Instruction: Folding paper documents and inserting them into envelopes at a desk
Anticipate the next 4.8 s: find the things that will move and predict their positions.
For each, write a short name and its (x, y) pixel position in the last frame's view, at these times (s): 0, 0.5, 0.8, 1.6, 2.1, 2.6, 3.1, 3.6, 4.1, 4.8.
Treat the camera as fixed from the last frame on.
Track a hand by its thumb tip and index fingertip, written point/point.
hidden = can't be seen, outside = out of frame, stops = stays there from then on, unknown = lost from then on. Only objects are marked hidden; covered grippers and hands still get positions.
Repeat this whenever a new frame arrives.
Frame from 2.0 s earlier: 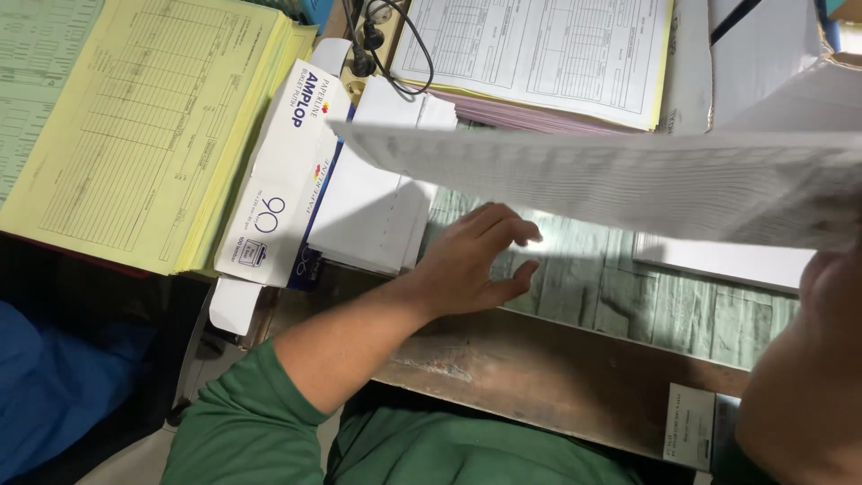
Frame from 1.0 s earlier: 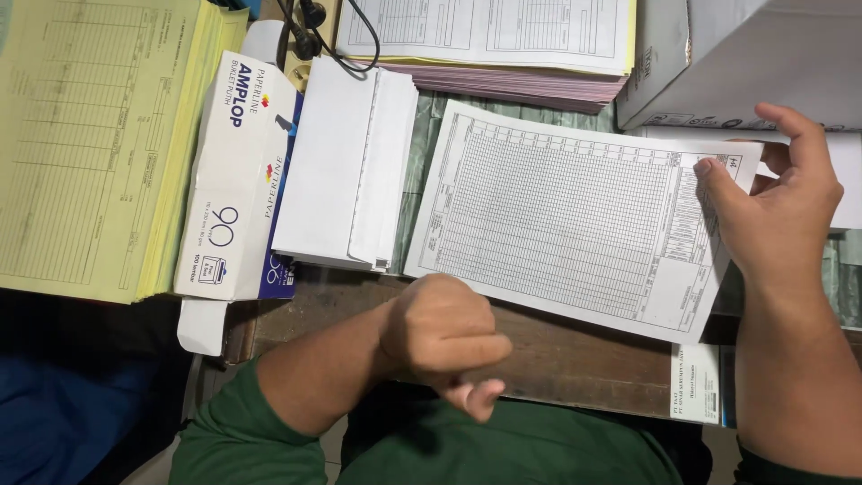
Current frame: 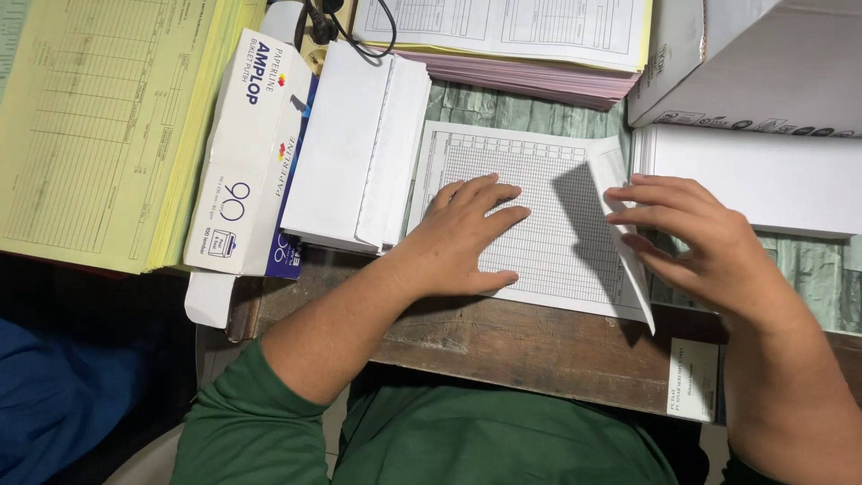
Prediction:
white printed form sheet: (545, 222) (530, 234) (528, 236) (521, 233) (518, 235) (519, 233) (515, 233) (515, 233) (513, 231) (515, 226)
left hand: (514, 279)/(527, 212) (511, 299)/(524, 230) (531, 292)/(524, 231) (538, 294)/(537, 207) (527, 295)/(538, 207) (530, 293)/(544, 201) (534, 295)/(538, 207) (535, 295)/(539, 206) (538, 278)/(542, 194) (528, 254)/(542, 170)
right hand: (626, 249)/(609, 219) (570, 244)/(571, 226) (555, 244)/(552, 232) (548, 248)/(542, 234) (574, 253)/(572, 215) (585, 268)/(592, 220) (593, 222)/(593, 190) (583, 256)/(588, 209) (588, 383)/(584, 363) (589, 235)/(669, 150)

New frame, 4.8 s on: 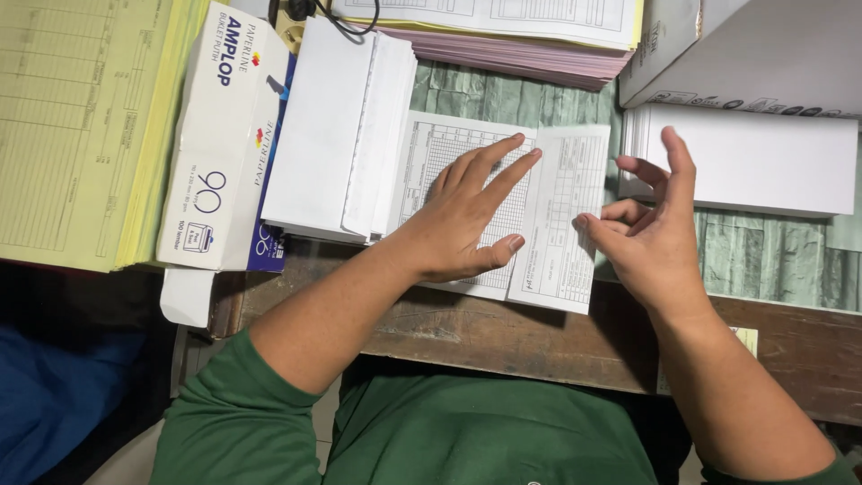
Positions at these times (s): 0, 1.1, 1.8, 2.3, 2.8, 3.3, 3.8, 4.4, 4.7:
white printed form sheet: (509, 213) (546, 193) (534, 220) (526, 206) (530, 218) (519, 223) (504, 224) stops
left hand: (523, 241)/(536, 154) (390, 384)/(424, 279) (519, 276)/(545, 218) (501, 234)/(524, 165) (494, 236)/(540, 213) (498, 232)/(530, 176) (515, 240)/(534, 169) (518, 260)/(521, 173) (517, 258)/(515, 169)
right hand: (584, 220)/(665, 131) (641, 222)/(662, 223) (618, 231)/(592, 229) (549, 253)/(547, 220) (642, 204)/(644, 156) (553, 251)/(545, 213) (517, 257)/(514, 221) (524, 267)/(518, 219) (550, 274)/(547, 197)

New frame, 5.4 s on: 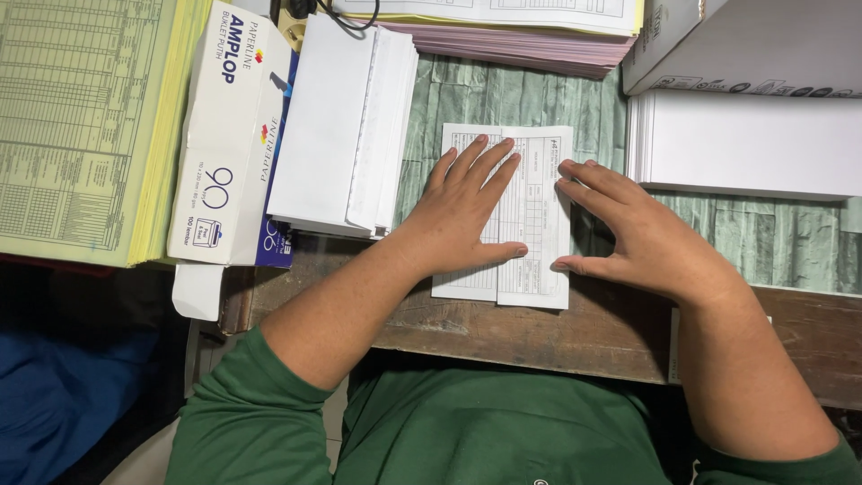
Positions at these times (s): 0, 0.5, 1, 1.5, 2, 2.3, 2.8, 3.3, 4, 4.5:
left hand: (526, 251)/(516, 156) (525, 272)/(517, 156) stops
right hand: (559, 269)/(554, 181) (563, 278)/(554, 182) (563, 320)/(555, 184) (519, 232)/(557, 153) (552, 397)/(554, 279) (583, 380)/(576, 326) (550, 254)/(562, 178) (565, 219)/(585, 160) (520, 221)/(547, 155) (522, 211)/(556, 147)

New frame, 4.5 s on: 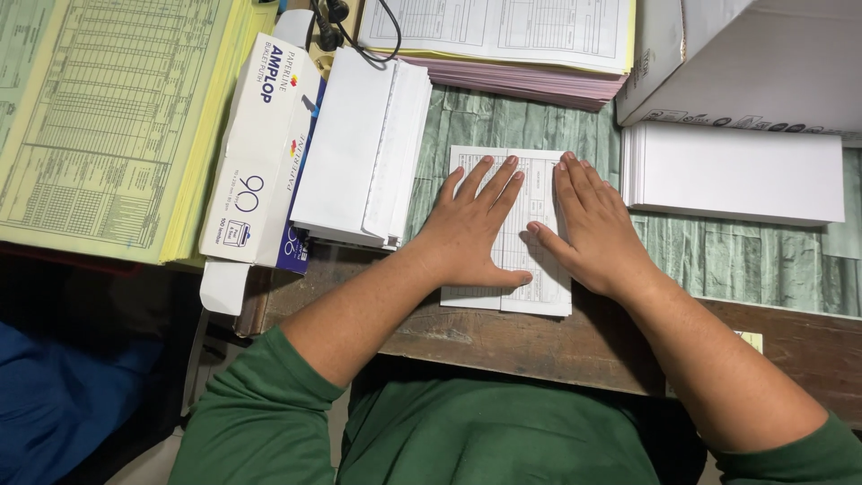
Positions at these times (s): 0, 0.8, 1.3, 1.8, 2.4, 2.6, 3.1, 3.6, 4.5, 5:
white printed form sheet: (508, 230) (508, 229) (508, 229) (509, 228) (614, 122) (575, 188) (532, 214) (544, 211) (541, 212) (541, 236)
left hand: (531, 283)/(519, 177) (531, 282)/(517, 178) (535, 284)/(518, 178) (534, 279)/(518, 170) (514, 181)/(489, 134) (447, 150)/(480, 144) (496, 187)/(481, 156) (536, 228)/(535, 190) (532, 249)/(536, 182) (540, 291)/(530, 172)
right hand: (525, 225)/(557, 169) (559, 339)/(561, 271) (563, 263)/(575, 210) (560, 229)/(573, 172) (629, 184)/(650, 174) (591, 205)/(598, 212) (586, 236)/(565, 232) (581, 243)/(559, 231) (557, 230)/(553, 201) (558, 253)/(553, 229)

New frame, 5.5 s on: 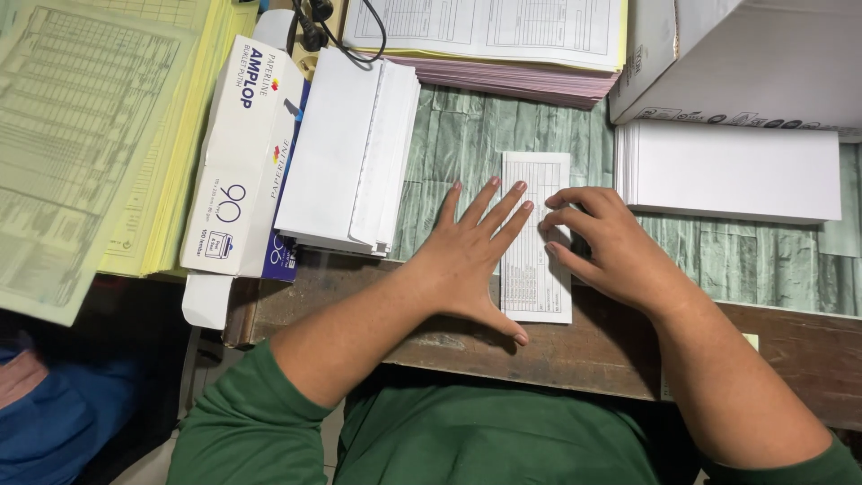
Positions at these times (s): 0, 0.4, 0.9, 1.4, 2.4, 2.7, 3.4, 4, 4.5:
white printed form sheet: (536, 237) (528, 214) (523, 210) (534, 223) (530, 303) stops
white envelope with patterned flap: (738, 170) (738, 170) (738, 170) (738, 170) (690, 176) (597, 184) (586, 202) (582, 185) (563, 178)
left hand: (529, 349)/(528, 204) (533, 248)/(490, 176) (509, 227)/(505, 164) (531, 241)/(525, 194) (542, 257)/(544, 190) (501, 202)/(518, 159) (511, 206)/(514, 159) (521, 219)/(508, 150) (511, 210)/(513, 178)
right hand: (548, 249)/(544, 225) (540, 245)/(533, 210) (532, 250)/(526, 207) (686, 225)/(682, 168) (738, 194)/(764, 141) (641, 202)/(663, 171) (621, 227)/(609, 201) (600, 213)/(598, 174) (613, 209)/(647, 139)

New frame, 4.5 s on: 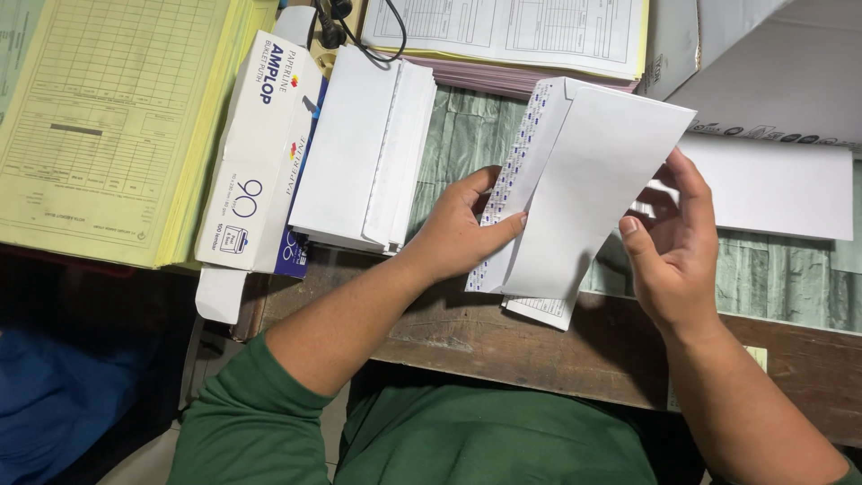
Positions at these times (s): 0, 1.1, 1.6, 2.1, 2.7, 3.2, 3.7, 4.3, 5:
white printed form sheet: (541, 309) (541, 309) (541, 309) (541, 309) (557, 248) (563, 255) (578, 273) (554, 266) (580, 278)
white envelope with patterned flap: (586, 189) (611, 170) (593, 125) (562, 149) (499, 124) (495, 120) (483, 114) (469, 109) (477, 110)
left hand: (526, 216)/(529, 184) (466, 186)/(531, 152) (534, 221)/(501, 125) (545, 235)/(488, 121) (516, 198)/(430, 108) (516, 197)/(424, 100) (506, 186)/(413, 100) (501, 181)/(400, 95) (504, 183)/(408, 96)
right hand: (629, 219)/(667, 151) (620, 203)/(627, 190) (623, 173)/(626, 154) (596, 221)/(542, 165) (554, 237)/(573, 133) (585, 258)/(555, 184) (595, 256)/(577, 241) (563, 310)/(543, 220) (595, 282)/(578, 253)

